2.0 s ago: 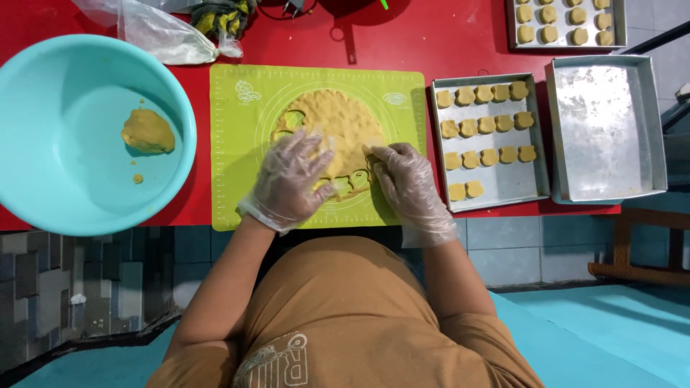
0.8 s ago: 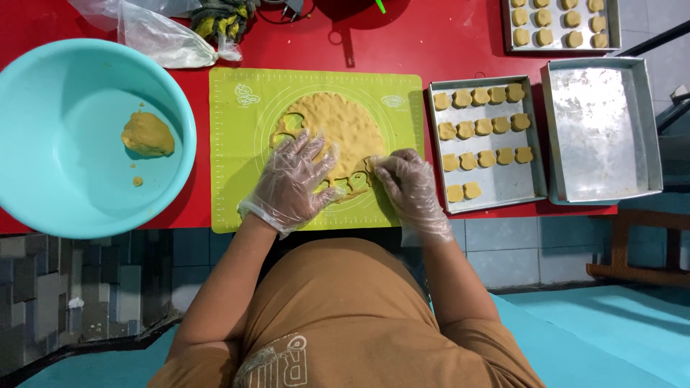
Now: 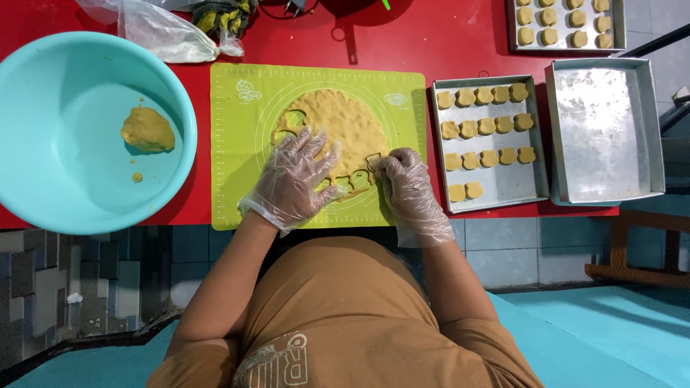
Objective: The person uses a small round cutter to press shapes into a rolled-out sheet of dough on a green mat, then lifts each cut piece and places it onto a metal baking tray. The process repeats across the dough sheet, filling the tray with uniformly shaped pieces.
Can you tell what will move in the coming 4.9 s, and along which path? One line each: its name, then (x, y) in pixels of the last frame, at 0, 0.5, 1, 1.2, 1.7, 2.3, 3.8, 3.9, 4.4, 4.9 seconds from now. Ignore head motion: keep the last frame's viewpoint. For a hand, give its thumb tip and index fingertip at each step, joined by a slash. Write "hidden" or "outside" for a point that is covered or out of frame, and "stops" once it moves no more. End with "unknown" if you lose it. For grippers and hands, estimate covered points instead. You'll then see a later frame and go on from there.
small metal cookie cutter: (374, 162) (375, 162) (375, 162) (379, 162) (396, 150) (394, 149) (394, 147) (393, 147) (373, 158) (370, 159)
right hand: (373, 159)/(379, 158) (374, 157)/(378, 156) (373, 164)/(378, 164) (386, 164)/(382, 167) (402, 157)/(401, 155) (379, 159)/(372, 150) (399, 169)/(395, 141) (398, 167)/(393, 141) (377, 166)/(370, 151) (374, 169)/(366, 154)

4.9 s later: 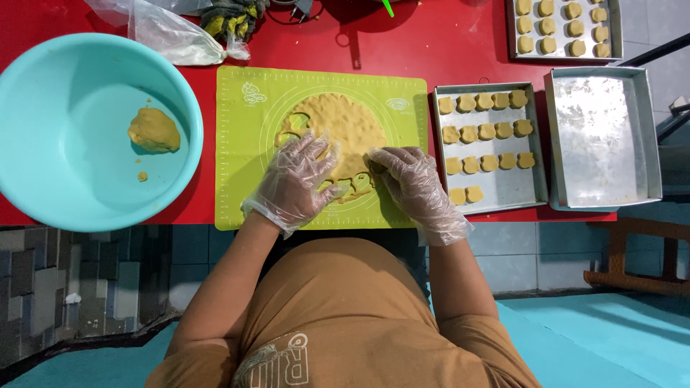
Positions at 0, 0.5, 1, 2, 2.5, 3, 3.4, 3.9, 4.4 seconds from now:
small metal cookie cutter: (373, 161) (375, 161) (375, 161) (376, 164) (376, 163) (378, 165) (396, 168) (362, 185) (362, 187)
cut piece of yellow dough: (377, 164) (377, 164) (377, 164) (377, 164) (377, 164) (378, 166) (397, 171) (359, 187) (360, 188)
left hand: (340, 185)/(337, 157) (341, 186)/(336, 157) (340, 184)/(338, 155) (341, 185)/(338, 154) (341, 184)/(337, 155) (342, 185)/(337, 155) (342, 183)/(336, 154) (341, 177)/(349, 181) (346, 175)/(348, 179)
right hand: (376, 170)/(369, 155) (379, 169)/(375, 154) (376, 169)/(372, 157) (370, 171)/(374, 158) (376, 172)/(378, 160) (379, 175)/(381, 162) (388, 172)/(395, 154) (356, 196)/(371, 171) (354, 200)/(365, 174)

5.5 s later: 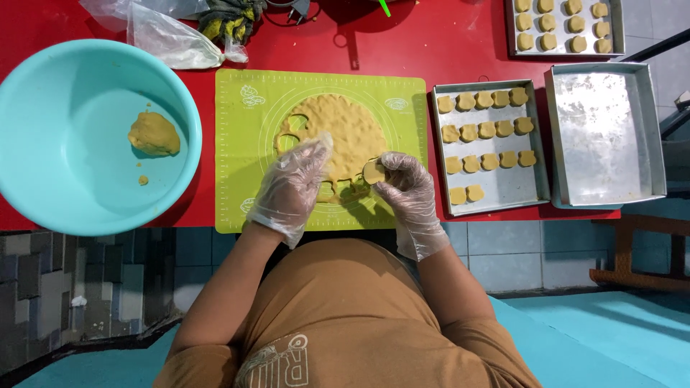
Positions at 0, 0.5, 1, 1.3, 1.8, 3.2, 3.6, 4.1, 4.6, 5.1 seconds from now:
small metal cookie cutter: (375, 171) (374, 172) (373, 175) (362, 189) (360, 192) stops
cut piece of yellow dough: (374, 171) (373, 173) (371, 176) (360, 190) stops
left hand: (326, 172)/(328, 149) (317, 166)/(316, 154) (324, 166)/(320, 150) (351, 179)/(361, 180) (349, 183)/(360, 186) (347, 185)/(356, 187) (348, 185)/(357, 188) (348, 188)/(359, 187) (346, 188)/(358, 186) (344, 186)/(352, 186)
right hand: (374, 185)/(389, 160) (373, 188)/(389, 161) (370, 189)/(387, 165) (358, 201)/(373, 171) (354, 201)/(369, 172) (354, 206)/(366, 174) (348, 208)/(361, 176) (346, 210)/(360, 177) (354, 205)/(354, 179) (353, 210)/(365, 175)

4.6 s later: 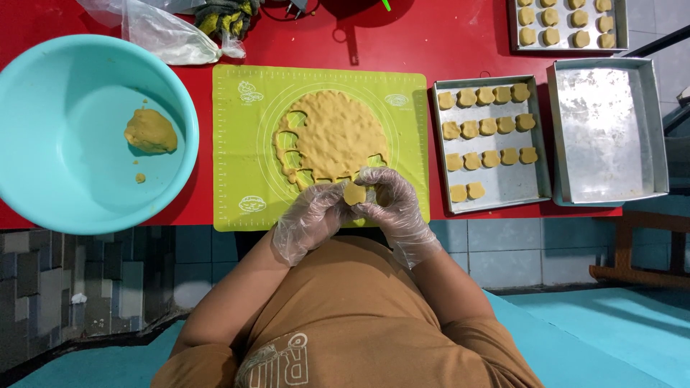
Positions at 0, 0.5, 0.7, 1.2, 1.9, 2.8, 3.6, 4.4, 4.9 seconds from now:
cut piece of yellow dough: (355, 193) (356, 191) (356, 192) (358, 192) (358, 191) (362, 193) (501, 185) stops
left hand: (345, 185)/(357, 184) (343, 184)/(351, 183) (342, 184)/(350, 184) (348, 186)/(351, 184) (354, 184)/(359, 183) (355, 184)/(353, 189) (347, 189)/(356, 198) (349, 189)/(357, 200) (347, 189)/(348, 189)
right hand: (353, 203)/(353, 177) (352, 208)/(364, 173) (352, 208)/(364, 173) (351, 207)/(363, 176) (359, 201)/(362, 174) (363, 198)/(366, 180) (500, 183)/(499, 177) (503, 186)/(500, 174) (496, 190)/(488, 176)

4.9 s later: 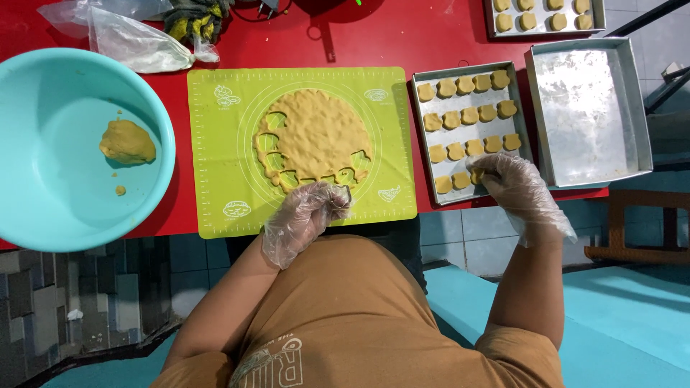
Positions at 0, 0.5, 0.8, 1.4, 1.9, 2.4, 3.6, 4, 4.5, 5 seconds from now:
small metal cookie cutter: (340, 196) (340, 196) (340, 196) (340, 199) (333, 188) (291, 159) stops
left hand: (329, 188)/(331, 189) (329, 189)/(330, 189) (329, 189)/(331, 190) (327, 194)/(332, 196) (325, 191)/(322, 190) (276, 155)/(267, 152) (278, 159)/(269, 154) stops
right hand: (479, 179)/(470, 165) (470, 188)/(469, 170) (472, 187)/(471, 172) (432, 175)/(434, 161) (328, 199)/(329, 169) (301, 172)/(292, 155) (301, 180)/(291, 159) (304, 172)/(296, 158) (303, 173)/(299, 160) (303, 175)/(300, 163)

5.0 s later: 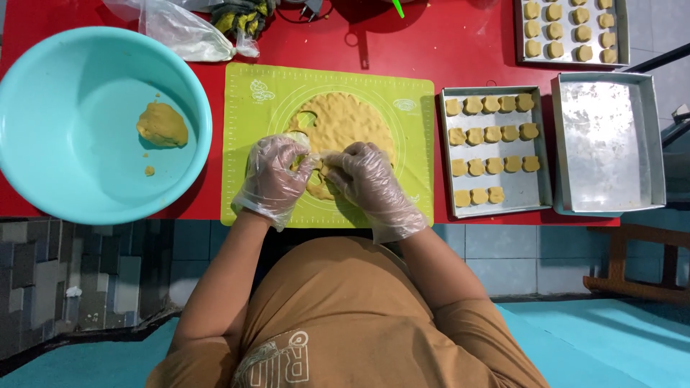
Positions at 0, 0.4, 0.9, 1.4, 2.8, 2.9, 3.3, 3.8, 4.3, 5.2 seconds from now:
small metal cookie cutter: (322, 162) (326, 164) hidden hidden (345, 169) (346, 169) (345, 169) (339, 169) (332, 175) (338, 176)
left hand: (311, 159)/(303, 154) (316, 159)/(307, 153) (323, 158)/(308, 149) (327, 158)/(305, 148) (347, 166)/(347, 156) (345, 172)/(344, 160) (355, 177)/(347, 152) (349, 177)/(336, 155) (337, 182)/(332, 159) (335, 183)/(341, 158)
right hand: (330, 175)/(329, 163) (325, 177)/(331, 164) (321, 174)/(335, 170) (321, 173)/(333, 167) (348, 160)/(350, 155) (347, 159)/(349, 155) (347, 156)/(346, 155) (331, 181)/(340, 154) (331, 186)/(339, 161) (337, 188)/(340, 154)

